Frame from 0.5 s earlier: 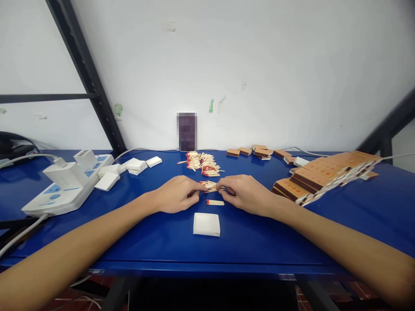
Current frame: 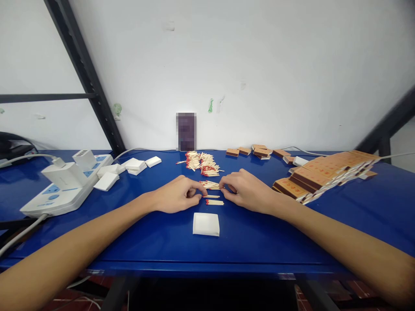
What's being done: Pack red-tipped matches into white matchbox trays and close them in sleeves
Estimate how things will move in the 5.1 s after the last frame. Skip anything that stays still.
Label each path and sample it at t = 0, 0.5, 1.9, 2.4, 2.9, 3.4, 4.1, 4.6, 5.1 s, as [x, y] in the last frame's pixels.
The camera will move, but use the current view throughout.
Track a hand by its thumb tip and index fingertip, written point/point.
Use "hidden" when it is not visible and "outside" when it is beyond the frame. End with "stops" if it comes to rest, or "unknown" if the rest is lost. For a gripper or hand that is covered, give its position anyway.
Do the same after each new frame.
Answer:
left hand: [199, 198]/[207, 200] [199, 186]/[196, 191] [195, 189]/[205, 191] [205, 187]/[202, 187] [202, 188]/[201, 189] [202, 188]/[203, 190] [202, 189]/[202, 191] [203, 189]/[203, 193] [206, 190]/[206, 197]
right hand: [224, 190]/[223, 193] [219, 189]/[218, 192] [219, 193]/[220, 197] [220, 186]/[219, 184] [219, 185]/[219, 187] [216, 189]/[212, 194] [217, 195]/[216, 198] [216, 203]/[218, 199] [215, 198]/[216, 198]

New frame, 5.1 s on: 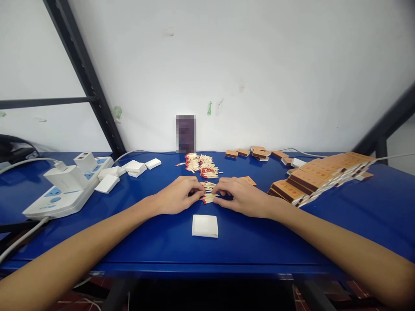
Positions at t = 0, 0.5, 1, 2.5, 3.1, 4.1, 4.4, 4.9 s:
bunch of red-tipped matches: [209, 199] [209, 198] [209, 196] [206, 192] [205, 197] [205, 216] stops
left hand: [205, 192]/[205, 199] [209, 199]/[206, 200] [208, 198]/[206, 201] [202, 193]/[201, 196] [204, 201]/[199, 206] [206, 225]/[205, 222] [205, 226]/[206, 222] [208, 220]/[202, 219]
right hand: [214, 200]/[215, 200] [213, 199]/[215, 199] [210, 199]/[213, 201] [208, 195]/[207, 196] [208, 199]/[212, 206] [209, 222]/[215, 226] [211, 222]/[212, 225] [211, 218]/[211, 221]

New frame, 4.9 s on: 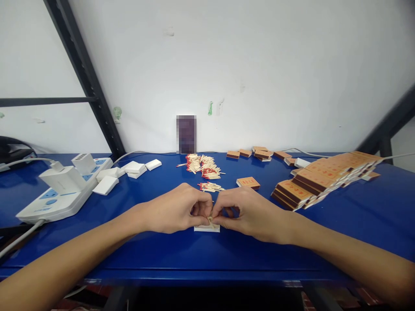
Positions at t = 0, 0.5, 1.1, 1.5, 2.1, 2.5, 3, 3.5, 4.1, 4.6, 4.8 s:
white matchbox tray: [207, 222] [207, 221] [207, 221] [209, 227] [210, 217] [211, 218] [210, 212] [212, 219] stops
left hand: [211, 223]/[205, 222] [213, 223]/[206, 218] [204, 214]/[201, 215] [204, 211]/[209, 212] [210, 238]/[206, 215] [208, 237]/[204, 211] [208, 225]/[219, 212] [198, 188]/[205, 191] [197, 186]/[200, 189] [197, 192]/[201, 192] [198, 194]/[203, 193]
right hand: [214, 221]/[214, 224] [213, 229]/[214, 228] [217, 202]/[214, 204] [207, 198]/[204, 200] [223, 197]/[228, 200] [218, 205]/[218, 207] [226, 187]/[231, 193] [219, 193]/[216, 192] stops

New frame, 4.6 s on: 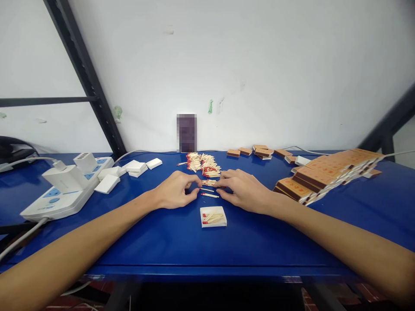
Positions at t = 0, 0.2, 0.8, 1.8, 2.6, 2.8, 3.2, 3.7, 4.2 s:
left hand: [197, 190]/[201, 190] [199, 192]/[203, 191] [199, 183]/[189, 191] [200, 185]/[204, 181] [208, 185]/[208, 185] [206, 185]/[207, 185] [205, 183]/[205, 185] [205, 183]/[206, 183] [201, 184]/[201, 183]
right hand: [218, 190]/[213, 190] [218, 189]/[213, 190] [219, 188]/[212, 190] [224, 185]/[225, 188] [222, 186]/[223, 188] [223, 186]/[224, 188] [230, 186]/[232, 190] [223, 190]/[225, 195] [215, 183]/[214, 186]

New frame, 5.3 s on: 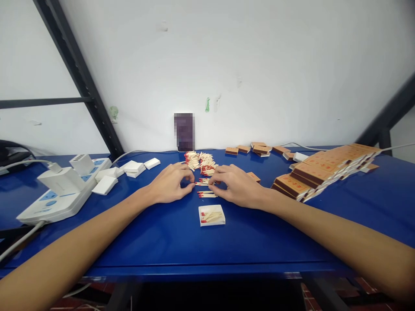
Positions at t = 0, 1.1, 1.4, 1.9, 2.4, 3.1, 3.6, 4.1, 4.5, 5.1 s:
left hand: [194, 184]/[193, 185] [200, 183]/[198, 184] [199, 184]/[196, 187] [198, 187]/[197, 190] [209, 195]/[207, 195] [208, 196]/[206, 197] [206, 196]/[208, 197] [208, 192]/[203, 197] stops
right hand: [210, 186]/[210, 189] [213, 184]/[210, 183] [210, 184]/[208, 185] [212, 182]/[211, 185] [211, 200]/[214, 197] [211, 195]/[215, 196] [211, 193]/[214, 195] [210, 194]/[209, 194] [211, 193]/[213, 194] [211, 194]/[212, 195]

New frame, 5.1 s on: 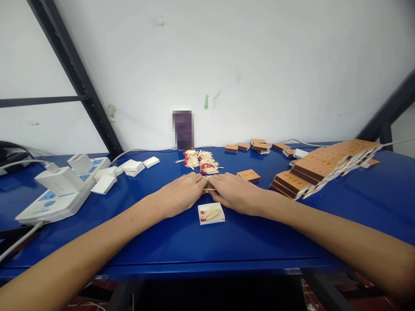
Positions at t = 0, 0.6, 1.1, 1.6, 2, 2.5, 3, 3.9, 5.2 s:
white matchbox tray: [211, 213] [211, 213] [211, 213] [208, 206] [207, 205] [211, 204] [208, 208] [211, 203] [212, 213]
bunch of red-tipped matches: [209, 189] [209, 186] [210, 206] [208, 205] [207, 205] [211, 202] [208, 207] [211, 202] [212, 212]
left hand: [204, 191]/[201, 194] [205, 191]/[201, 197] [212, 214]/[208, 213] [208, 218]/[204, 206] [211, 219]/[203, 204] [207, 202]/[200, 193] [206, 204]/[194, 202] [200, 184]/[195, 193] [201, 188]/[201, 186]
right hand: [211, 192]/[212, 193] [213, 192]/[220, 195] [213, 212]/[222, 214] [213, 208]/[222, 213] [210, 208]/[216, 213] [216, 212]/[218, 202] [215, 216]/[218, 206] [212, 210]/[214, 201] [215, 186]/[216, 189]

